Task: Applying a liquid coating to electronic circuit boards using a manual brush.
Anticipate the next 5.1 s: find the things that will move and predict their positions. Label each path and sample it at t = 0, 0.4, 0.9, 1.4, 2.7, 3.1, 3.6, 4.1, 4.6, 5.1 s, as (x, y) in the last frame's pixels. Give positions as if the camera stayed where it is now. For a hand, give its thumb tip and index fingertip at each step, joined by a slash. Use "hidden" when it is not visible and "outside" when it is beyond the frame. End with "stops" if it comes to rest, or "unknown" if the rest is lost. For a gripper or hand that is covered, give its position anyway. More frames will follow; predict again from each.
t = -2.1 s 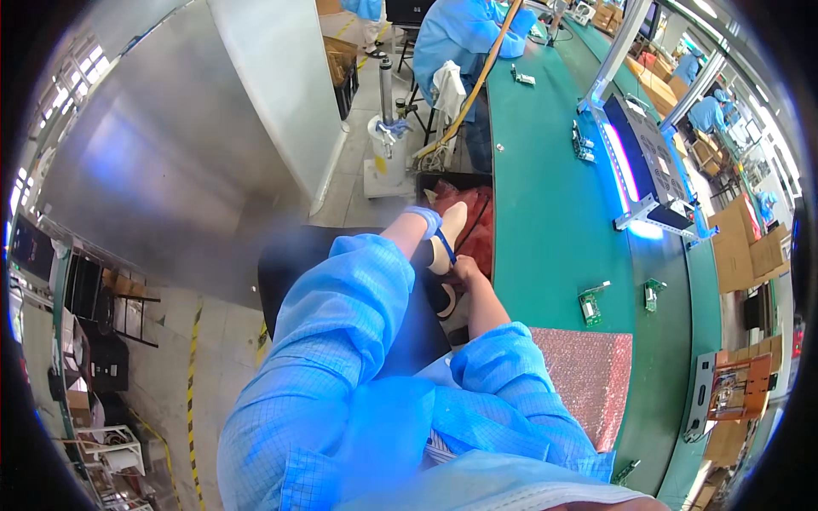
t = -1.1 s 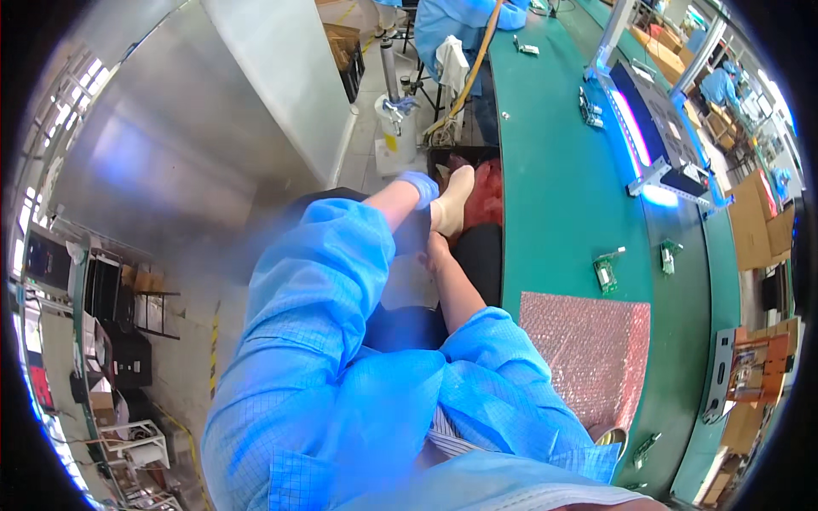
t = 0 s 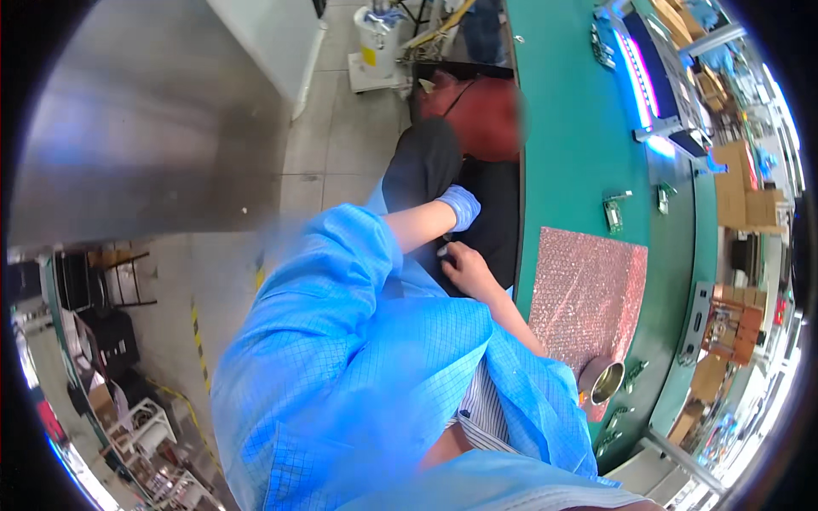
green circuit board: (665, 197) (665, 197) (665, 197) (665, 197) (665, 197) (665, 197) (665, 197) (665, 197) (665, 197) (659, 153)
left hand: (459, 217)/(460, 216) (479, 239)/(482, 231) (604, 167)/(598, 166) (648, 176)/(645, 166) (532, 27)/(538, 29) (537, 25)/(544, 27) (501, 28)/(509, 28) (481, 38)/(489, 37) (628, 66)/(631, 58) (663, 156)/(659, 148)
right hand: (446, 262)/(448, 253) (449, 264)/(452, 254) (524, 310)/(524, 299) (566, 332)/(571, 323) (515, 184)/(523, 168) (516, 184)/(525, 165) (516, 183)/(522, 168) (517, 179)/(523, 165) (518, 173)/(527, 160) (573, 411)/(577, 413)

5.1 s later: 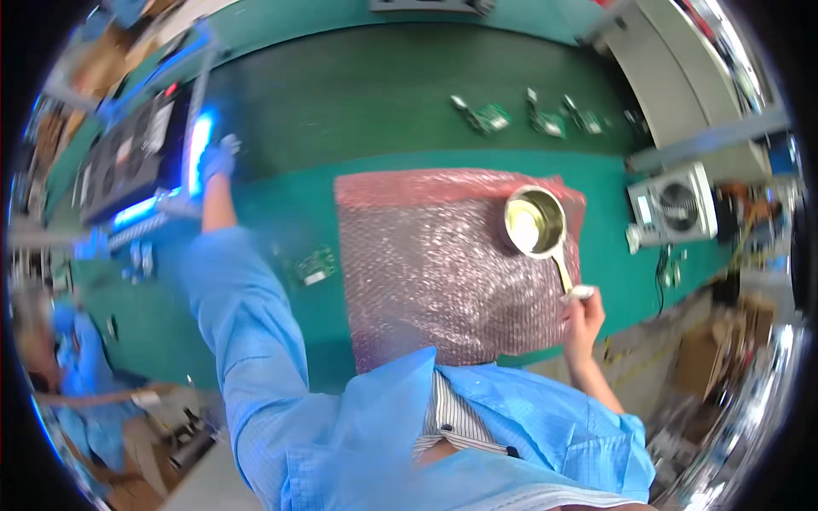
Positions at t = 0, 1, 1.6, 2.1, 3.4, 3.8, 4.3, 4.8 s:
wooden-handled brush with orange bristles: (564, 272) (575, 240) (563, 226) (561, 228) (540, 235) (546, 257) (527, 266) (530, 257)
green circuit board: (231, 143) (395, 234) (467, 260) (468, 263) (523, 273) (517, 260) stops
left hand: (232, 137)/(228, 136) (371, 223)/(392, 224) (432, 247)/(432, 248) (429, 240)/(434, 241) (501, 223)/(499, 217) (494, 215)/(489, 208) (491, 219)/(485, 208) (483, 216)/(478, 205)
right hand: (569, 300)/(572, 295) (592, 251)/(595, 246) (582, 232)/(580, 232) (578, 230)/(575, 231) (566, 250)/(558, 238) (567, 269)/(559, 261) (543, 280)/(541, 273) (549, 270)/(542, 262)

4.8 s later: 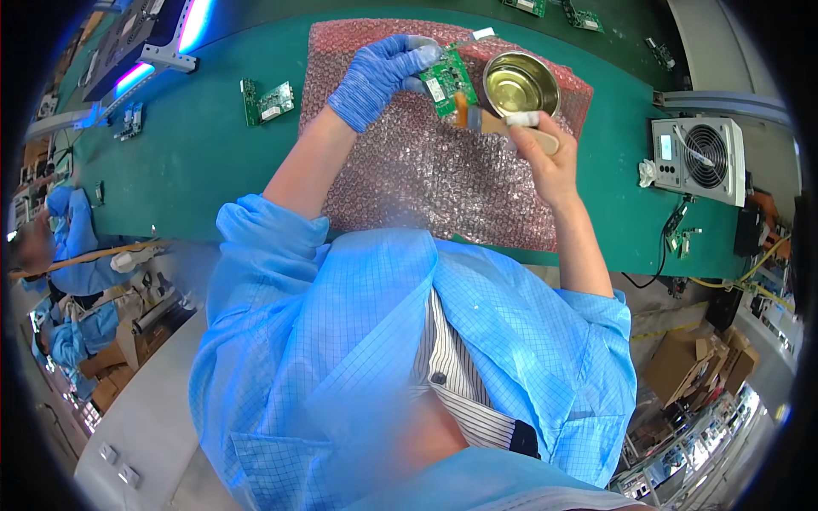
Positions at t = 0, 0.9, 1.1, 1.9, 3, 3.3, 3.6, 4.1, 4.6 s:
wooden-handled brush with orange bristles: (501, 125) (481, 116) (518, 109) (545, 106) (590, 117) (527, 84) (504, 82) (500, 88) (501, 99)
green circuit board: (449, 82) (431, 61) (375, 20) (241, 5) stops
green circuit board: (272, 102) (272, 102) (272, 102) (272, 102) (434, 70) (446, 92) (445, 95) (446, 96) (438, 75)
left hand: (433, 55)/(435, 49) (397, 42)/(390, 38) (357, 7)/(351, 11) (254, 112)/(241, 123) (411, 36)/(417, 42) (442, 48)/(448, 54) (443, 50)/(449, 55) (449, 53)/(453, 54) (430, 44)/(430, 40)
right hand: (514, 130)/(509, 122) (492, 111)/(489, 113) (537, 113)/(532, 112) (567, 111)/(565, 115) (616, 123)/(608, 117) (557, 98)/(547, 82) (529, 97)/(523, 83) (519, 98)/(514, 85) (520, 104)/(513, 95)

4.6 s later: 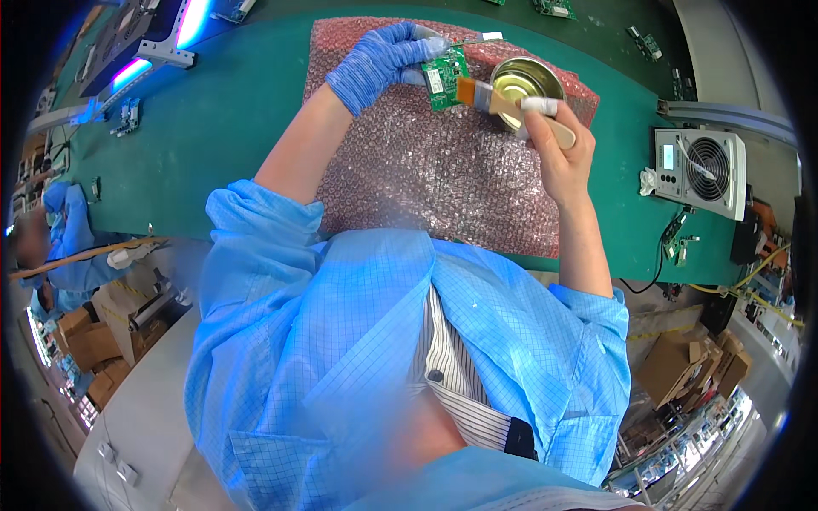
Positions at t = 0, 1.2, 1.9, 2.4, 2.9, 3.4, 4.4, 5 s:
wooden-handled brush with orange bristles: (510, 109) (512, 81) (492, 98) (482, 92) (529, 111) (551, 121) (576, 132) (544, 102)
green circuit board: (446, 79) (450, 82) (429, 49) (391, 12) outside (261, 5) stops
green circuit board: outside outside outside outside outside outside (371, 17) (451, 101)
left hand: (439, 47)/(438, 42) (438, 52)/(442, 45) (405, 38)/(399, 34) (364, 3)/(364, 1) outside outside (306, 27)/(305, 22) (443, 62)/(451, 58)
right hand: (529, 115)/(523, 105) (534, 85)/(526, 78) (509, 96)/(502, 96) (503, 93)/(495, 90) (553, 118)/(546, 116) (574, 128)/(567, 124) (594, 134)/(589, 134) (568, 111)/(560, 96)

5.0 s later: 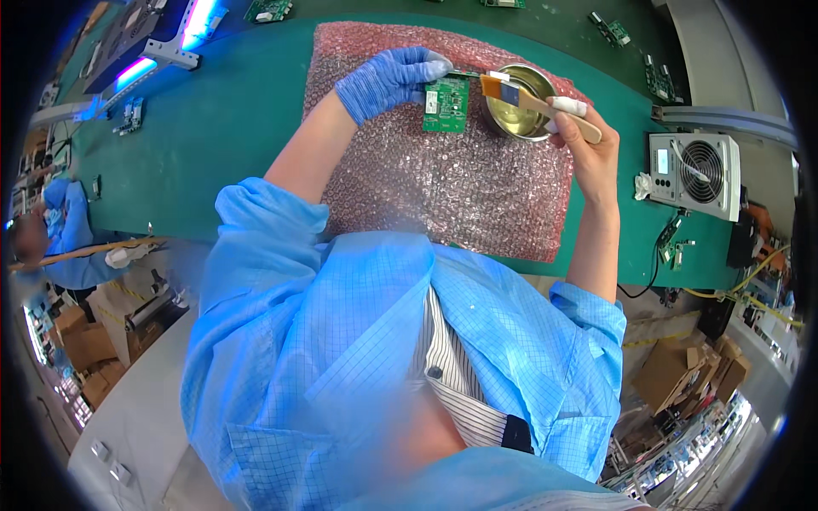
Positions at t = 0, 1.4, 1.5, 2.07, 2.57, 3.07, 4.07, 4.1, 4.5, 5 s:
wooden-handled brush with orange bristles: (537, 106) (496, 130) (512, 106) (502, 101) (479, 110) (509, 108) (556, 128) (556, 128) (558, 137) (561, 134)
green circuit board: (446, 105) (443, 89) (446, 90) (445, 66) (439, 58) outside hidden hidden hidden outside
green circuit board: outside outside outside outside outside outside (360, 11) (360, 13) (354, 5) outside
left hand: (439, 68)/(447, 65) (433, 62)/(435, 56) (437, 62)/(439, 56) (423, 52)/(421, 44) (408, 45)/(403, 39) outside outside outside outside outside
right hand: (559, 114)/(552, 100) (509, 133)/(505, 127) (523, 117)/(519, 108) (516, 109)/(512, 106) (496, 107)/(491, 107) (532, 114)/(527, 111) (580, 135)/(572, 131) (580, 135)/(572, 131) (578, 144)/(572, 139) (583, 142)/(578, 138)

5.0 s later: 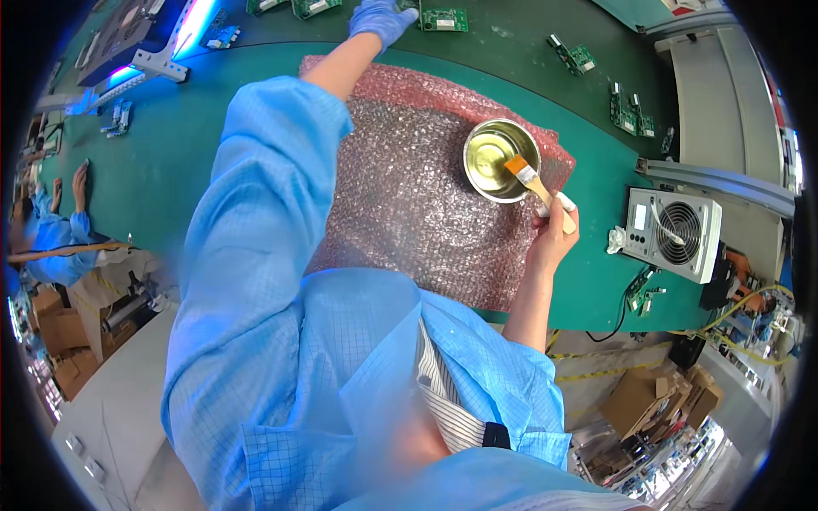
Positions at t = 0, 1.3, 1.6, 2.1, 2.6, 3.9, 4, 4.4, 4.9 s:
wooden-handled brush with orange bristles: (538, 189) (573, 205) (529, 172) (497, 169) (482, 169) (483, 175) (499, 163) (497, 161) (542, 173)
green circuit board: (442, 19) (417, 114) (438, 154) (440, 169) (441, 165) (440, 112) (441, 113) (428, 92) (306, 12)
left hand: (410, 12)/(391, 7) (386, 78)/(400, 70) (430, 109)/(441, 108) (439, 124)/(447, 115) (442, 122)/(443, 108) (414, 88)/(411, 79) (414, 86)/(411, 78) (398, 56)/(405, 56) (299, 5)/(297, 2)
right hand: (559, 199)/(555, 194) (597, 213)/(588, 209) (553, 189)/(549, 172) (512, 181)/(508, 169) (499, 178)/(496, 168) (505, 175)/(498, 174) (515, 168)/(507, 168) (522, 174)/(513, 170) (568, 196)/(563, 189)

